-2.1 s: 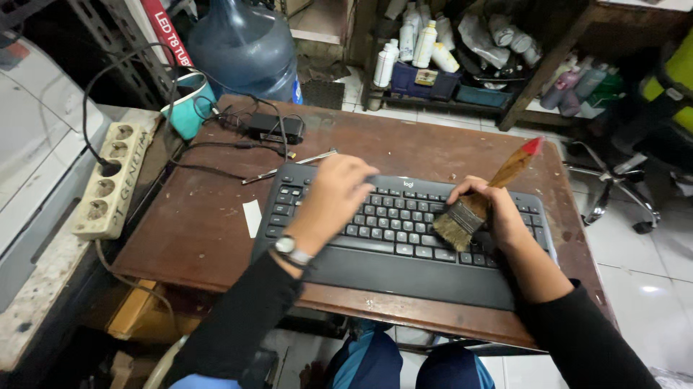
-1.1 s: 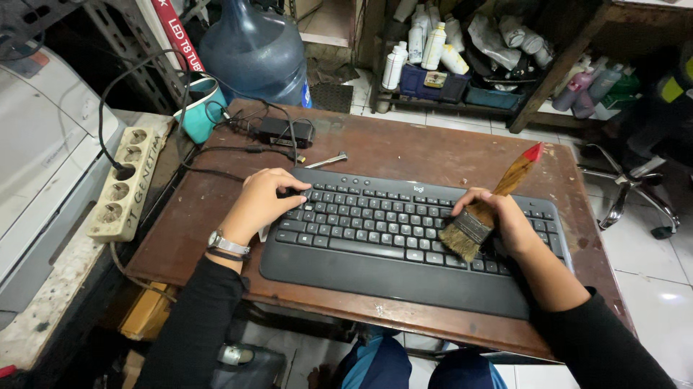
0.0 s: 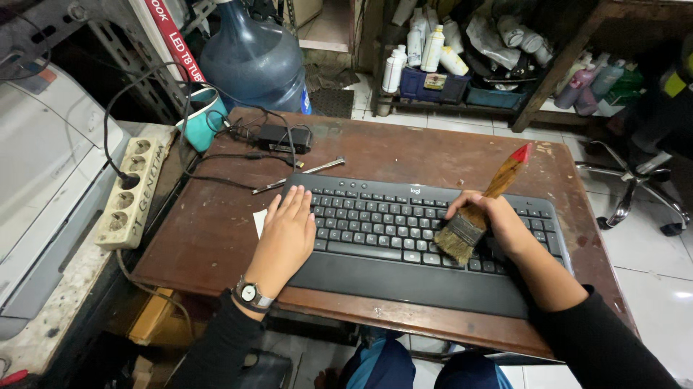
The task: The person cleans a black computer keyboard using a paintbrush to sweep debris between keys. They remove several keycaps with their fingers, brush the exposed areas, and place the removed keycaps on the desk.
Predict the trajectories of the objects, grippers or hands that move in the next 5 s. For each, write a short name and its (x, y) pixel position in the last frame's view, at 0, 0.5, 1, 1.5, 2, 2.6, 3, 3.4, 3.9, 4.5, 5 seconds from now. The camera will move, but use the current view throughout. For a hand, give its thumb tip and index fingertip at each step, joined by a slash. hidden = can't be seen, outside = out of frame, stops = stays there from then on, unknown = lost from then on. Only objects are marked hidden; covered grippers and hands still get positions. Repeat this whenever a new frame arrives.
wooden paintbrush with red tip: (483, 204) (483, 206) (482, 208) (482, 206) (483, 205) (542, 173) (551, 170) (556, 177) (563, 177) (546, 210) (546, 201)
thin metal keycap puller: (299, 175) (299, 175) (299, 175) (300, 172) (332, 177) stops
black keycap: hidden hidden (343, 161) (343, 161) (343, 161) (443, 163) (452, 188) (472, 191) (473, 191) (468, 202) (472, 200)
left hand: (312, 217)/(310, 193) (315, 219)/(310, 194) (261, 198)/(267, 180) (262, 184)/(264, 181) (321, 166)/(323, 159) (449, 173)/(448, 158) (455, 199)/(458, 170) (470, 197)/(488, 150) (471, 199)/(486, 152) (465, 197)/(492, 157) (473, 205)/(490, 161)
right hand: (468, 201)/(444, 217) (466, 202)/(442, 218) (465, 204)/(443, 219) (467, 202)/(443, 217) (467, 200)/(444, 218) (537, 157)/(501, 170) (496, 176)/(533, 153) (492, 179)/(520, 166) (498, 179)/(522, 171) (467, 213)/(494, 191) (471, 207)/(496, 188)

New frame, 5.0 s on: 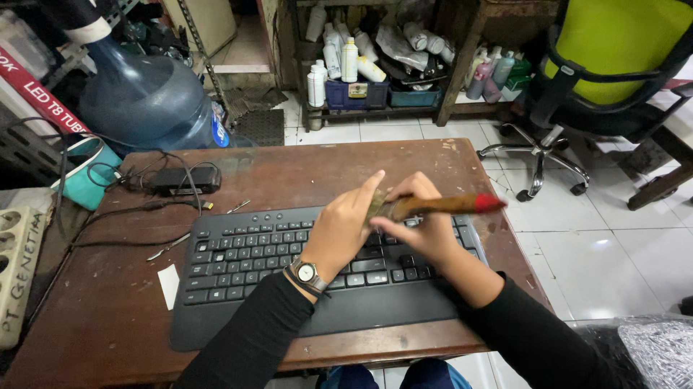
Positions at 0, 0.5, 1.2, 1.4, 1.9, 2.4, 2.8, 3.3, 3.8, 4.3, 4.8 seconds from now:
wooden paintbrush with red tip: (435, 205) (437, 185) (439, 190) (441, 212) (437, 223) (422, 235) (428, 232) (442, 214) (437, 219) (436, 199) (435, 191)
black keycap: (371, 216) (370, 213) (372, 202) (366, 205) (366, 201) (364, 200) (364, 200) (367, 202) (368, 209) (367, 208) (368, 199)
left hand: (378, 219)/(381, 175) (379, 216)/(382, 172) (372, 197)/(373, 196) (361, 193)/(373, 213) (349, 194)/(370, 214) (352, 193)/(375, 212) (349, 193)/(375, 216) (370, 207)/(378, 188) (364, 212)/(379, 195) (376, 210)/(384, 197) (368, 205)/(375, 190)
right hand: (372, 223)/(391, 201) (383, 199)/(401, 183) (382, 204)/(399, 190) (375, 229)/(390, 203) (377, 224)/(398, 227) (370, 234)/(379, 214) (374, 224)/(394, 230) (381, 219)/(398, 195) (374, 222)/(392, 199) (380, 210)/(399, 191) (384, 196)/(403, 185)

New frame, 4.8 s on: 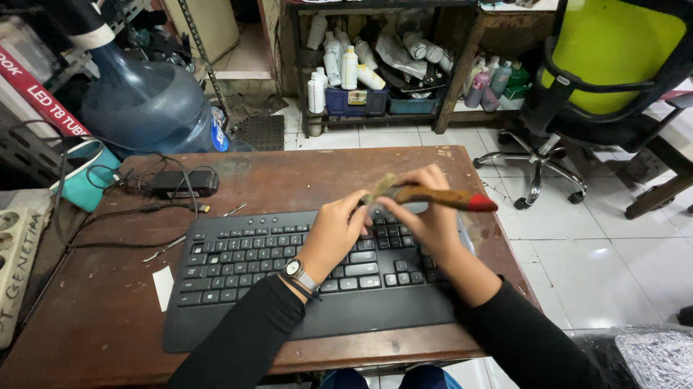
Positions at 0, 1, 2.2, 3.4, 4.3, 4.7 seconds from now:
wooden paintbrush with red tip: (429, 196) (398, 189) (394, 192) stops
black keycap: (363, 203) (196, 246) (187, 254) (190, 250) (195, 245) (197, 245)
left hand: (364, 209)/(371, 194) (207, 250)/(200, 225) (197, 252)/(203, 237) (196, 252)/(191, 242) (198, 251)/(191, 243) (200, 248)/(197, 240)
right hand: (379, 200)/(398, 189) (374, 213)/(390, 200) (371, 218)/(386, 204) (371, 221)/(382, 208) stops

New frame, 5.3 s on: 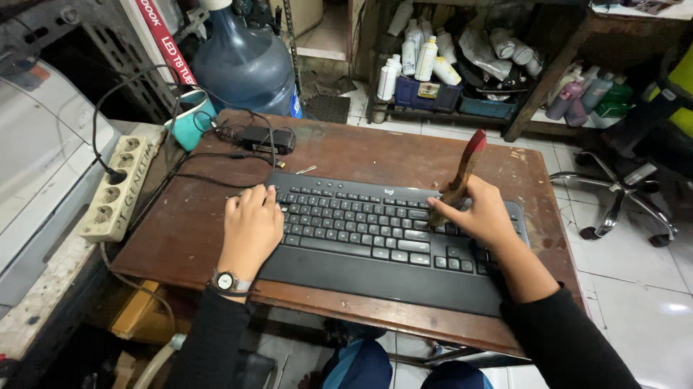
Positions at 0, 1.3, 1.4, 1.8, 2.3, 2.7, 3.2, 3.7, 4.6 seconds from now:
wooden paintbrush with red tip: (459, 182) (454, 185) (454, 185) (453, 188) (452, 187) (453, 188) (453, 189) (450, 191) (447, 193)
left hand: (276, 209)/(273, 192) (266, 198)/(270, 191) (267, 198)/(271, 191) (267, 198)/(270, 191) (265, 201)/(267, 194) (269, 202)/(269, 195) (278, 198)/(266, 209) (266, 202)/(271, 193) (266, 200)/(270, 201)

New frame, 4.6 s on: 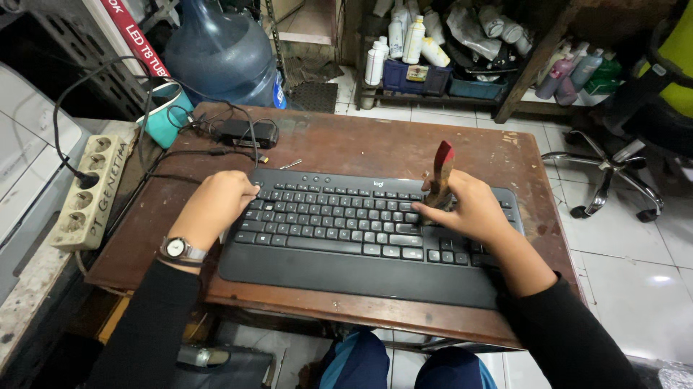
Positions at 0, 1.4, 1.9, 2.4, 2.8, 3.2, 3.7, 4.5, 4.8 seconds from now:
wooden paintbrush with red tip: (439, 184) (439, 184) (440, 184) (439, 184) (438, 184) (438, 184) (438, 184) (501, 142) (502, 168)
thin metal keycap puller: (285, 166) (285, 166) (285, 166) (285, 166) (285, 166) (285, 166) (285, 166) (285, 166) (247, 181)
left hand: (250, 199)/(255, 199) (253, 195)/(258, 189) (251, 196)/(255, 189) (251, 195)/(255, 191) (262, 215)/(258, 192) (266, 212)/(258, 190) (266, 215)/(260, 192) (234, 202)/(243, 183) (218, 207)/(225, 191)
right hand: (420, 208)/(428, 192) (420, 208)/(428, 193) (421, 209)/(428, 193) (420, 209)/(427, 193) (420, 209)/(428, 194) (420, 210)/(427, 195) (419, 209)/(426, 193) (474, 168)/(503, 146) (493, 180)/(512, 169)

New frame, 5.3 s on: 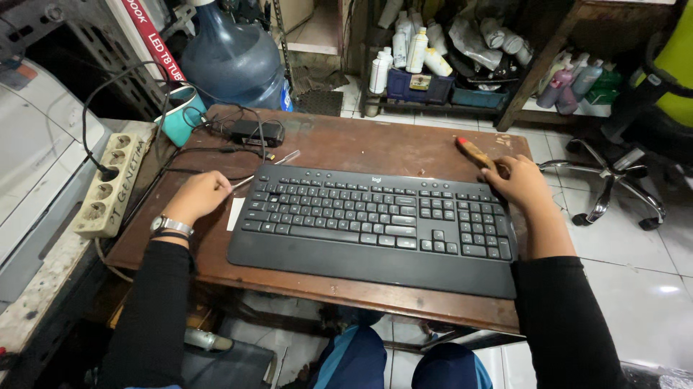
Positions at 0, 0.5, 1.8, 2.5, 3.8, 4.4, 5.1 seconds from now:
thin metal keycap puller: (256, 175) hidden (460, 182) (467, 205) (463, 190) (466, 206) (469, 210)
left hand: (228, 189)/(230, 189) (253, 174)/(254, 167) (406, 191)/(409, 185) (410, 211)/(411, 203) stops
right hand: (483, 171)/(493, 163) (428, 176)/(427, 167) (455, 171)/(465, 179) (451, 207)/(461, 207) (438, 198)/(452, 199) (454, 208)/(461, 205) (452, 211)/(457, 209)

